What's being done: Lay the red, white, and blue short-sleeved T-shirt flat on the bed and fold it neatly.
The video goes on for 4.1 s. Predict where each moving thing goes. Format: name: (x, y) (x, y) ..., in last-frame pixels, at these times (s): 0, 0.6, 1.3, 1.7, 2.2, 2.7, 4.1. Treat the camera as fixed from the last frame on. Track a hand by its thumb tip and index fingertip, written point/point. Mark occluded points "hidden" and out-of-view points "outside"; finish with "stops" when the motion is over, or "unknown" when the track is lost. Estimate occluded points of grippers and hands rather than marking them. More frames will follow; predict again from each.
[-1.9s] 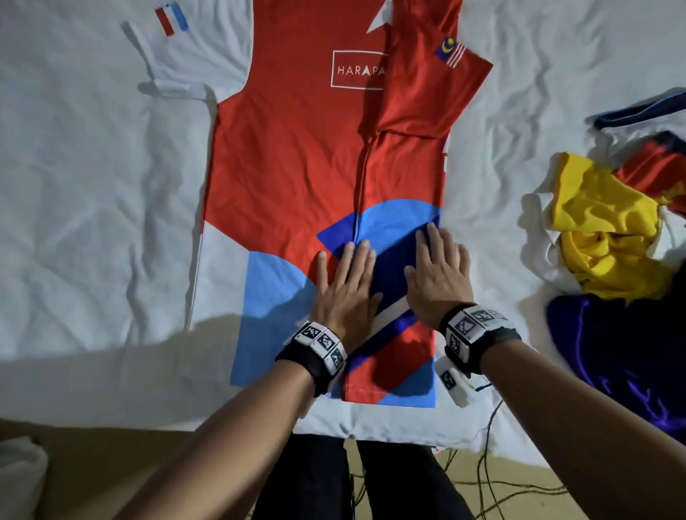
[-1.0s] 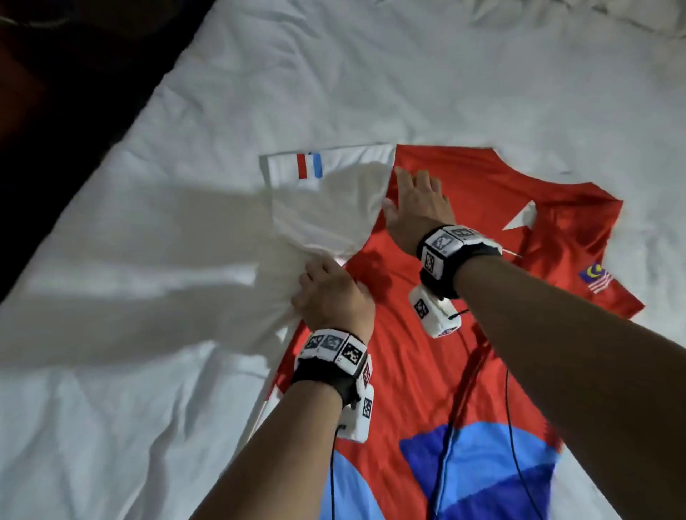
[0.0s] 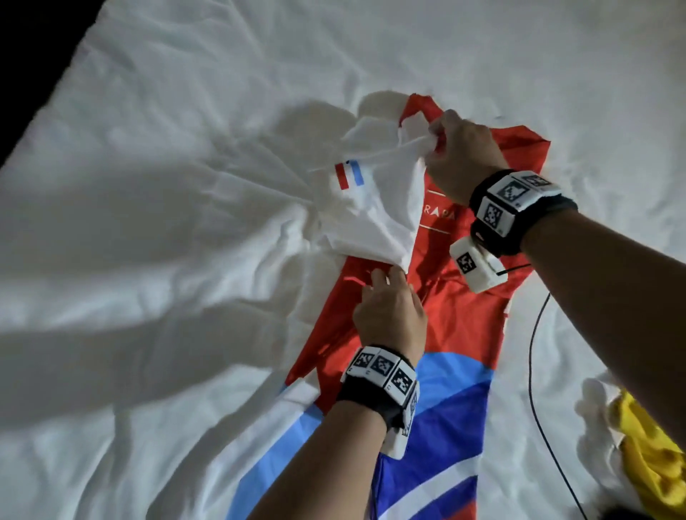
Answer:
red, white and blue T-shirt: (418, 300) (399, 322) (405, 323) (406, 318) (406, 322) (406, 323) (404, 313)
left hand: (413, 293)/(405, 284) (319, 416)/(313, 397) (339, 497)/(343, 490) (349, 499)/(353, 487) (361, 518)/(341, 513) (335, 504)/(343, 481) (347, 351)/(355, 308)
right hand: (437, 150)/(433, 134) (376, 325)/(398, 301) (387, 321)/(405, 307) (391, 330)/(403, 316) (401, 323)/(410, 313) (401, 324)/(410, 312) (380, 355)/(397, 315)

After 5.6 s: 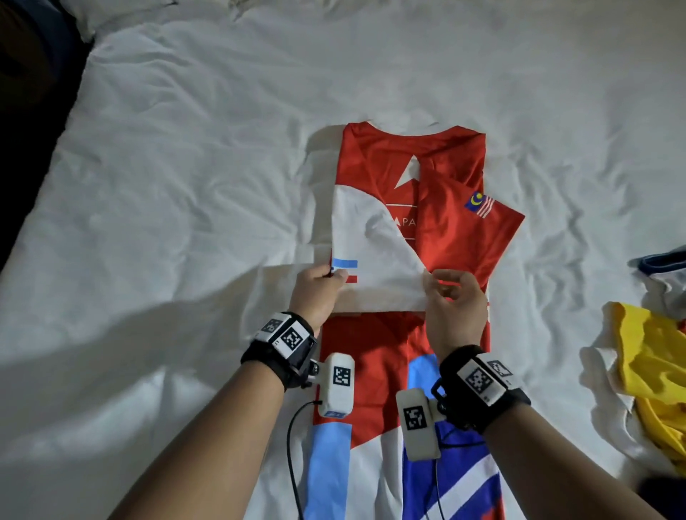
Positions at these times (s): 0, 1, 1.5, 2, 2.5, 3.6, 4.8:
red, white and blue T-shirt: (407, 316) (404, 309) (403, 301) (424, 318) (417, 311) (415, 305) (407, 344)
left hand: (348, 270)/(350, 281) (343, 256)/(334, 242) (467, 297)/(462, 283) (413, 298)/(412, 292) (423, 277)/(409, 276) (421, 284)/(386, 242) (348, 363)/(326, 327)
right hand: (429, 271)/(435, 275) (416, 298)/(415, 282) (500, 212)/(505, 211) (493, 272)/(486, 285) (485, 283)/(488, 291) (432, 235)/(448, 198) (460, 400)/(480, 358)

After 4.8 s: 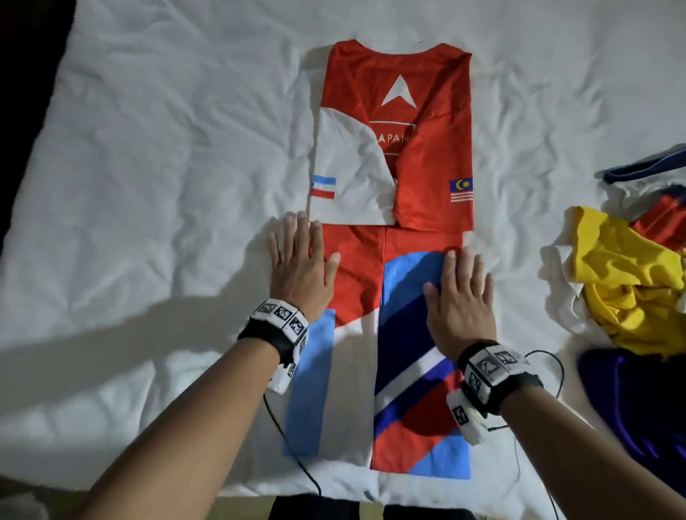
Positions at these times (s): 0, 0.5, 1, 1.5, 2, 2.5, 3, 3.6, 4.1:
red, white and blue T-shirt: (388, 241) (384, 241) (389, 223) (393, 171) (394, 165) (395, 157) stops
left hand: (335, 257)/(317, 230) (343, 480)/(342, 426) (343, 378)/(345, 378) (339, 176)/(337, 175) (326, 143)/(309, 163) (327, 184)/(318, 194) (322, 197)/(319, 203) (312, 194)/(312, 202) (320, 193)/(320, 211)
right hand: (431, 285)/(452, 255) (373, 465)/(388, 403) (424, 389)/(415, 380) (463, 182)/(456, 175) (464, 151)/(469, 156) (457, 191)/(468, 192) (461, 192)/(462, 195) (462, 197)/(462, 198) (464, 198)/(464, 198)

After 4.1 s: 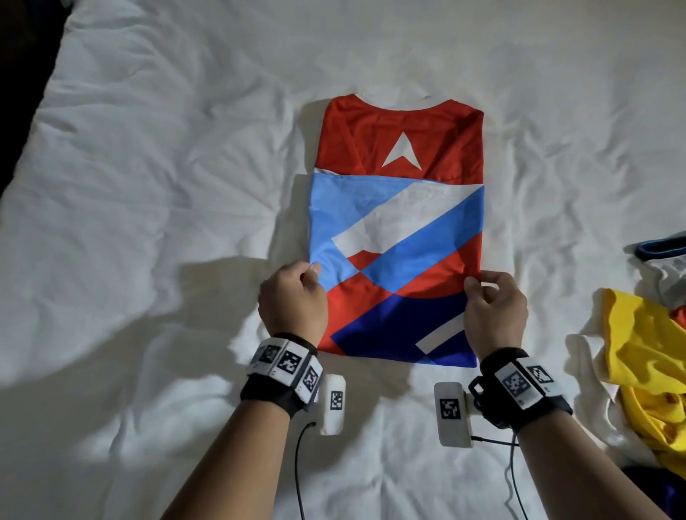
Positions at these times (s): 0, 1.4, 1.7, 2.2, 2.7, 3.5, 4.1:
red, white and blue T-shirt: (397, 231) (395, 231) (395, 232) (394, 285) (393, 289) (394, 257) (396, 256)
left hand: (311, 269)/(309, 293) (328, 317)/(308, 276) (326, 356)/(333, 314) (323, 392)/(331, 385) (328, 269)/(326, 269) (328, 191)/(322, 198) (313, 261)/(314, 270)
right hand: (476, 277)/(476, 277) (430, 336)/(458, 294) (427, 369)/(429, 321) (455, 437)/(444, 421) (460, 299)/(467, 299) (471, 196)/(471, 198) (487, 262)/(482, 261)

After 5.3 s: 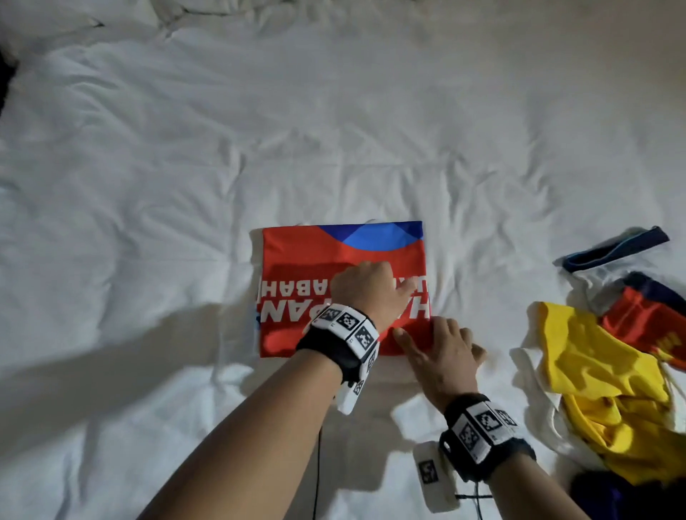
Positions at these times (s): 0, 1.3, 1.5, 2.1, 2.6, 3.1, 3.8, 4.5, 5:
red, white and blue T-shirt: (343, 284) (263, 398) (239, 421) (247, 410) (246, 408) (243, 413) (240, 414) (247, 404) (252, 404)
left hand: (417, 276)/(385, 289) (185, 439)/(183, 436) (154, 439)/(151, 438) (177, 453)/(177, 455) (176, 456)/(174, 465) (176, 456)/(177, 458) (176, 453)/(176, 460) (158, 431)/(161, 436) (226, 438)/(187, 410)
right hand: (398, 331)/(421, 334) (217, 502)/(200, 491) outside/(175, 488) (310, 351)/(321, 348) (304, 323)/(308, 338) (307, 369)/(327, 376) (317, 369)/(328, 369) (310, 314)/(312, 318) (286, 412)/(305, 359)

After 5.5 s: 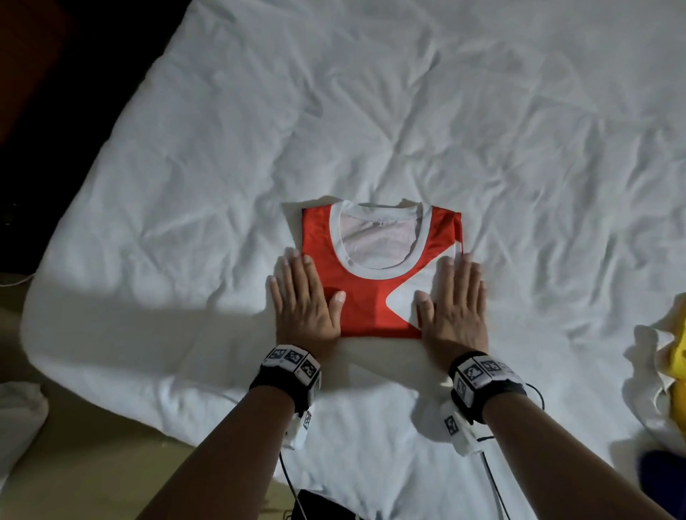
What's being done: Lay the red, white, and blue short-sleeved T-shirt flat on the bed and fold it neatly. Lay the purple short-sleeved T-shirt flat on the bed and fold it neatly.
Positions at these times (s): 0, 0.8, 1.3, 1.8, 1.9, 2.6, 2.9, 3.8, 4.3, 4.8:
red, white and blue T-shirt: (381, 274) (343, 277) (138, 291) (142, 302) (133, 302) (133, 302) (133, 302) hidden hidden hidden
purple T-shirt: (665, 480) (665, 480) (665, 480) (665, 480) (665, 480) (665, 480) (665, 480) outside outside hidden
left hand: (338, 291)/(305, 262) (280, 279)/(284, 265) (79, 303)/(82, 282) (90, 321)/(76, 294) (126, 320)/(105, 287) (155, 323)/(159, 281) (379, 367)/(397, 314) outside outside unknown
right hand: (424, 292)/(449, 260) (414, 285)/(415, 256) (206, 305)/(205, 269) (210, 315)/(219, 278) (168, 317)/(193, 277) (208, 338)/(239, 295) (466, 424)/(485, 360) outside unknown

